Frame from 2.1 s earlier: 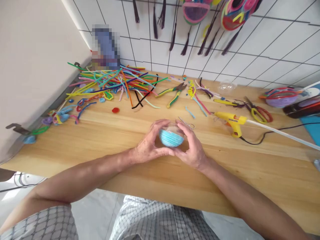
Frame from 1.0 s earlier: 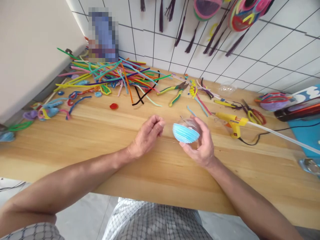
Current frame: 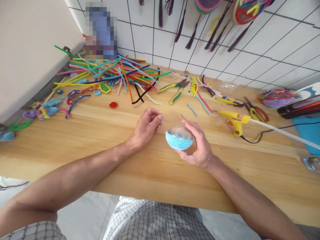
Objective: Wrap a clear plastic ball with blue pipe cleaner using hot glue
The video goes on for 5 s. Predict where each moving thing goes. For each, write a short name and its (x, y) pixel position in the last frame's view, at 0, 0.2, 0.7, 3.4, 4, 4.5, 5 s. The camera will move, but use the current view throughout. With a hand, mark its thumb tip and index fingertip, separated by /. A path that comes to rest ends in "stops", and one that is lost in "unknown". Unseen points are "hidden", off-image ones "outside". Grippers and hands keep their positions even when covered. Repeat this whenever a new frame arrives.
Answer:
clear plastic ball half wrapped in blue pipe cleaner: (179, 137) (179, 138) (180, 135) hidden (183, 132) (188, 126) (192, 126)
left hand: (166, 116)/(161, 118) (176, 133)/(177, 127) (173, 126)/(174, 127) (172, 120)/(168, 127) (179, 133)/(179, 120) (178, 129)/(172, 130) (165, 109)/(165, 118)

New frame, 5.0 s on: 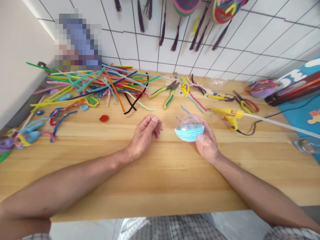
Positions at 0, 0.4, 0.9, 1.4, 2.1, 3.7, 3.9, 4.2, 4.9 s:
clear plastic ball half wrapped in blue pipe cleaner: (190, 129) (186, 128) (187, 126) (186, 128) (183, 130) (197, 121) (190, 124) (181, 128) (220, 88)
left hand: (160, 116)/(161, 125) (174, 136)/(171, 132) (159, 122)/(153, 125) (163, 135)/(150, 137) (172, 132)/(161, 135) (171, 138)/(164, 142) (165, 130)/(162, 136) (158, 125)/(155, 133) (138, 109)/(135, 118)
right hand: (198, 135)/(190, 117) (190, 136)/(187, 118) (190, 133)/(188, 115) (186, 136)/(187, 116) (177, 142)/(184, 116) (209, 117)/(189, 110) unknown

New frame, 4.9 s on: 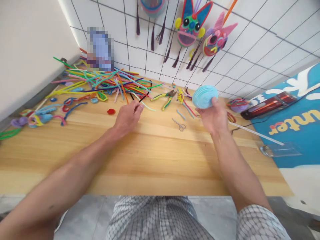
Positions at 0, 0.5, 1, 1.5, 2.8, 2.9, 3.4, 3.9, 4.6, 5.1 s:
clear plastic ball half wrapped in blue pipe cleaner: (205, 98) (170, 116) (174, 112) (170, 116) (174, 117) (169, 120) (181, 112) (179, 115) (179, 116) (204, 96)
left hand: (143, 106)/(140, 113) (164, 127)/(159, 123) (160, 125)/(158, 130) (162, 120)/(158, 127) (161, 115)/(159, 125) (162, 115)/(161, 127) (157, 118)/(154, 123) (155, 115)/(150, 120) (159, 121)/(156, 128) (163, 139)/(157, 140)
right hand: (212, 97)/(206, 98) (178, 115)/(174, 111) (180, 112)/(178, 109) (174, 119)/(174, 113) (180, 116)/(176, 114) (177, 118)/(173, 115) (192, 107)/(181, 107) (188, 110)/(178, 110) (189, 108)/(176, 110) (214, 90)/(203, 91)

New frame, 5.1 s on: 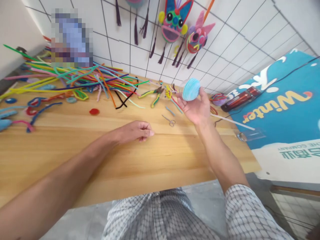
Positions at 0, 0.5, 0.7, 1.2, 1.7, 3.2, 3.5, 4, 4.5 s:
clear plastic ball half wrapped in blue pipe cleaner: (190, 91) (162, 111) (150, 115) (167, 102) (165, 108) stops
left hand: (155, 136)/(149, 137) (159, 130)/(157, 124) (161, 131)/(153, 132) (145, 108)/(147, 116) (141, 101)/(156, 114) (160, 125)/(156, 128) (159, 126)/(153, 127) (161, 127)/(155, 131) (156, 124)/(153, 127)
right hand: (199, 85)/(189, 86) (168, 108)/(163, 108) (161, 110)/(154, 112) (164, 105)/(171, 95) (149, 128)/(152, 119) (158, 128)/(156, 123) (163, 125)/(161, 120) (161, 118)/(157, 112) (157, 121)/(155, 122)

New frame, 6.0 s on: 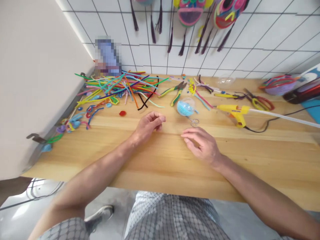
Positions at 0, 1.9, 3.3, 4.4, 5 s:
clear plastic ball half wrapped in blue pipe cleaner: (186, 107) (186, 107) (182, 113) stops
left hand: (167, 117)/(162, 120) (60, 188)/(48, 195) (184, 122)/(183, 104) (184, 116)/(178, 101) (184, 115)/(182, 104)
right hand: (186, 138)/(180, 138) (180, 142)/(176, 142) (187, 115)/(190, 107) (189, 115)/(191, 104) (190, 112)/(191, 107)

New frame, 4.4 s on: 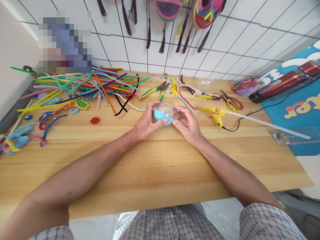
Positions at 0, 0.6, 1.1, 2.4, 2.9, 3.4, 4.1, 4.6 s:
clear plastic ball half wrapped in blue pipe cleaner: (164, 114) (166, 116) (166, 117) (168, 120) (167, 113) (167, 116) (167, 118) (164, 114)
left hand: (167, 121)/(160, 104) (167, 120)/(165, 108) (167, 117)/(165, 108) (171, 134)/(170, 105) (171, 127)/(167, 102) (170, 125)/(167, 104) (168, 127)/(169, 107) (165, 123)/(161, 103)
right hand: (173, 120)/(174, 108) (173, 118)/(174, 110) (172, 119)/(173, 111) (168, 126)/(173, 109) (174, 122)/(178, 106) (167, 126)/(173, 108) (166, 125)/(172, 109) (168, 123)/(171, 110)

